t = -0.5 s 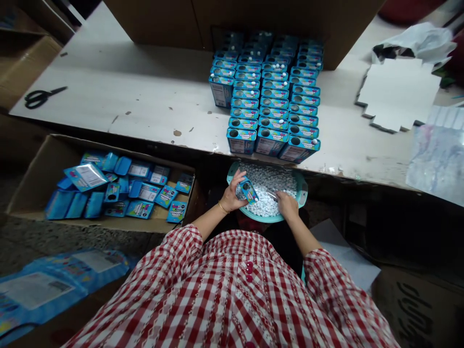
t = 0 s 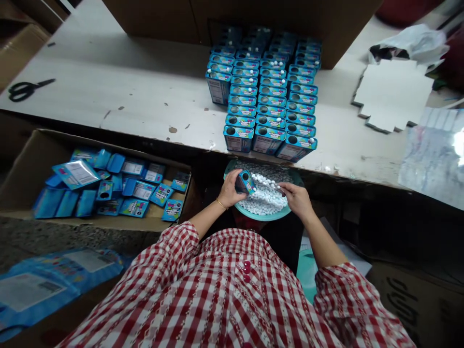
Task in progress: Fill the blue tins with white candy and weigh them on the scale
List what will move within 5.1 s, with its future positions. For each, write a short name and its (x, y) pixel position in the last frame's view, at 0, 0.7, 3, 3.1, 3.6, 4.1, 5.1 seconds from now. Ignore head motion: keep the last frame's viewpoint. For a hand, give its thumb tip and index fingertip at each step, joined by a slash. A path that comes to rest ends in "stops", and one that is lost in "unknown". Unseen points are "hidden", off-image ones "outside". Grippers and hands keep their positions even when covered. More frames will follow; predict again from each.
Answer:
metal scoop: (268, 183) (270, 189) (263, 195) (261, 195) (262, 195) (272, 193) (271, 182)
blue candy tin: (245, 183) (243, 184) (216, 96) stops
blue candy tin: hidden hidden hidden hidden (145, 204) (197, 198) (241, 178)
blue candy tin: (75, 174) (75, 174) (70, 171) (92, 176) hidden hidden hidden
left hand: (246, 193)/(242, 171) (248, 196)/(239, 173) (88, 184)/(75, 179) (119, 194)/(102, 185) (153, 207)/(147, 197) (187, 192)/(186, 189) (226, 174)/(230, 173)
right hand: (281, 188)/(275, 186) (292, 196)/(283, 194) (273, 202)/(273, 200) (270, 201)/(271, 199) (273, 203)/(273, 197) (285, 200)/(283, 195) (284, 188)/(277, 184)

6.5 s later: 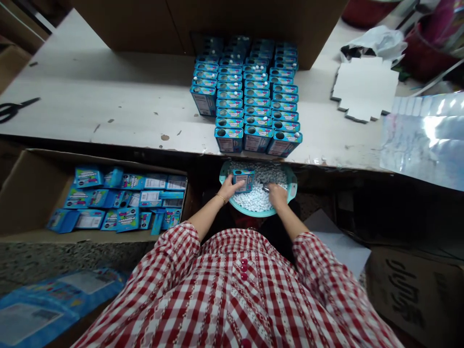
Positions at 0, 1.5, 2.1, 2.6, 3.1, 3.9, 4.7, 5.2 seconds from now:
metal scoop: (267, 189) (279, 181) (262, 182) (261, 180) (260, 180) (259, 184) (257, 179) (277, 188)
right hand: (273, 189)/(267, 187) (298, 183)/(290, 182) (273, 186)/(269, 184) (279, 180)/(269, 179) (281, 181)/(272, 180) (268, 186)/(264, 184) (274, 179)/(268, 180) (295, 191)/(287, 188)

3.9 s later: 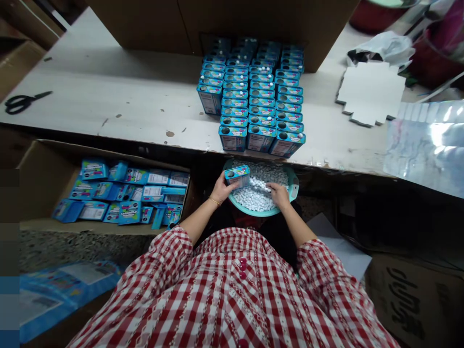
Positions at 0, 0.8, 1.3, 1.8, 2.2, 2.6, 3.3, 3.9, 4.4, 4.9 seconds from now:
metal scoop: (260, 185) (258, 178) (277, 189) (266, 191) (264, 186) (268, 188) (280, 191) (273, 183) (282, 187) (280, 197)
blue candy tin: (237, 176) (243, 179) (243, 180) (238, 181) (239, 182) (240, 182) (239, 179) (239, 178) (196, 149) (208, 110)
left hand: (239, 183)/(234, 175) (246, 185)/(247, 175) (242, 185)/(240, 176) (236, 186)/(235, 177) (241, 186)/(241, 178) (239, 187)/(238, 177) (243, 186)/(235, 175) (244, 185)/(235, 175) (201, 155)/(190, 147) (205, 124)/(196, 113)
right hand: (269, 187)/(265, 185) (275, 179)/(269, 180) (295, 192)/(287, 189) (277, 192)/(273, 190) (280, 188)/(272, 186) (283, 193)/(276, 191) (295, 196)/(288, 191) (289, 190)/(283, 184) (292, 196)/(288, 190) (290, 207)/(286, 202)

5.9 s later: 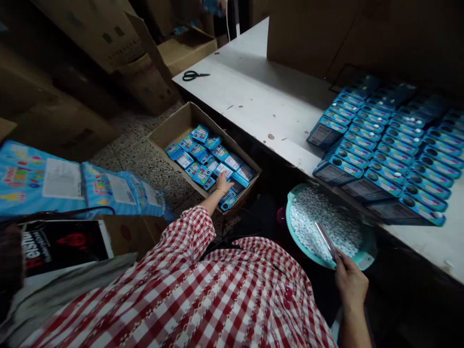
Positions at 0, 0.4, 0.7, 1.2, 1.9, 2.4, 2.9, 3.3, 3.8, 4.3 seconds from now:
metal scoop: (326, 241) (325, 245) (317, 229) (335, 239) (333, 230) (336, 238) (371, 245) (349, 241) (326, 235) (330, 226)
blue candy tin: (242, 177) (238, 173) (260, 179) (312, 234) (317, 243) (296, 259) (301, 260) (290, 222) (312, 218) (306, 206)
left hand: (233, 183)/(229, 171) (237, 170)/(234, 167) (253, 175)/(253, 172) (316, 215)/(313, 216) (313, 252)/(316, 236) (307, 259)/(315, 250) (293, 277)/(312, 254) (295, 225)/(298, 220) (317, 219)/(316, 214) (306, 215)/(307, 202)
right hand: (337, 256)/(336, 250) (334, 260)/(334, 255) (325, 245)/(322, 239) (330, 237)/(326, 235) (337, 253)/(335, 245) (343, 256)/(332, 252) (378, 263)/(380, 256) (352, 253)/(350, 241) (329, 243)/(326, 236) (336, 244)/(334, 233)

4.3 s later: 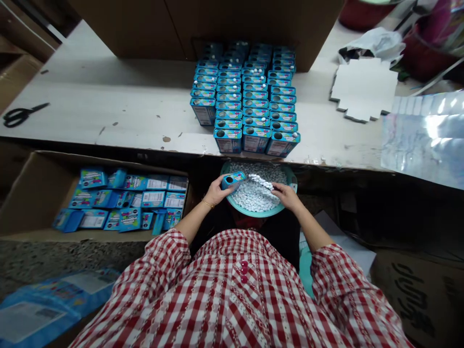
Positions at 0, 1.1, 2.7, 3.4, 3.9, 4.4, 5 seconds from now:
metal scoop: (262, 182) (264, 180) (265, 187) (259, 179) (272, 191) (261, 183) (255, 179)
blue candy tin: (233, 180) (242, 181) hidden (246, 180) (237, 180) (232, 175) (244, 181)
left hand: (235, 189)/(232, 177) (242, 189)/(244, 176) unknown
right hand: (271, 192)/(267, 185) (278, 186)/(276, 182) (266, 191)/(264, 185) (267, 182)/(265, 177) (282, 195)/(280, 191) (270, 190)/(267, 185) (265, 183)/(265, 178)

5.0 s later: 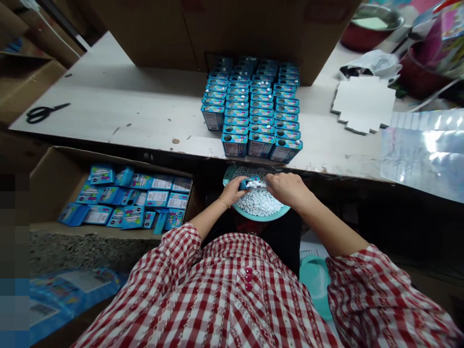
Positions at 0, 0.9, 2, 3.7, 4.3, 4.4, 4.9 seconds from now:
metal scoop: (259, 183) (264, 187) (277, 182) (268, 195) (275, 199) (269, 195) (261, 191)
blue candy tin: (246, 185) (238, 179) (247, 185) (211, 125) stops
blue candy tin: hidden hidden hidden hidden (167, 220) (168, 220) (192, 195)
left hand: (249, 191)/(249, 180) (239, 184)/(235, 177) (247, 190)/(244, 180) (184, 214)/(184, 209) (175, 225)/(169, 213) (173, 223)/(172, 213) (184, 198)/(179, 192)
right hand: (268, 187)/(268, 182) (272, 194)/(271, 190) (288, 191)/(287, 184) (276, 205)/(280, 198) (282, 204)/(281, 200) (271, 200)/(271, 196) (261, 194)/(261, 190)

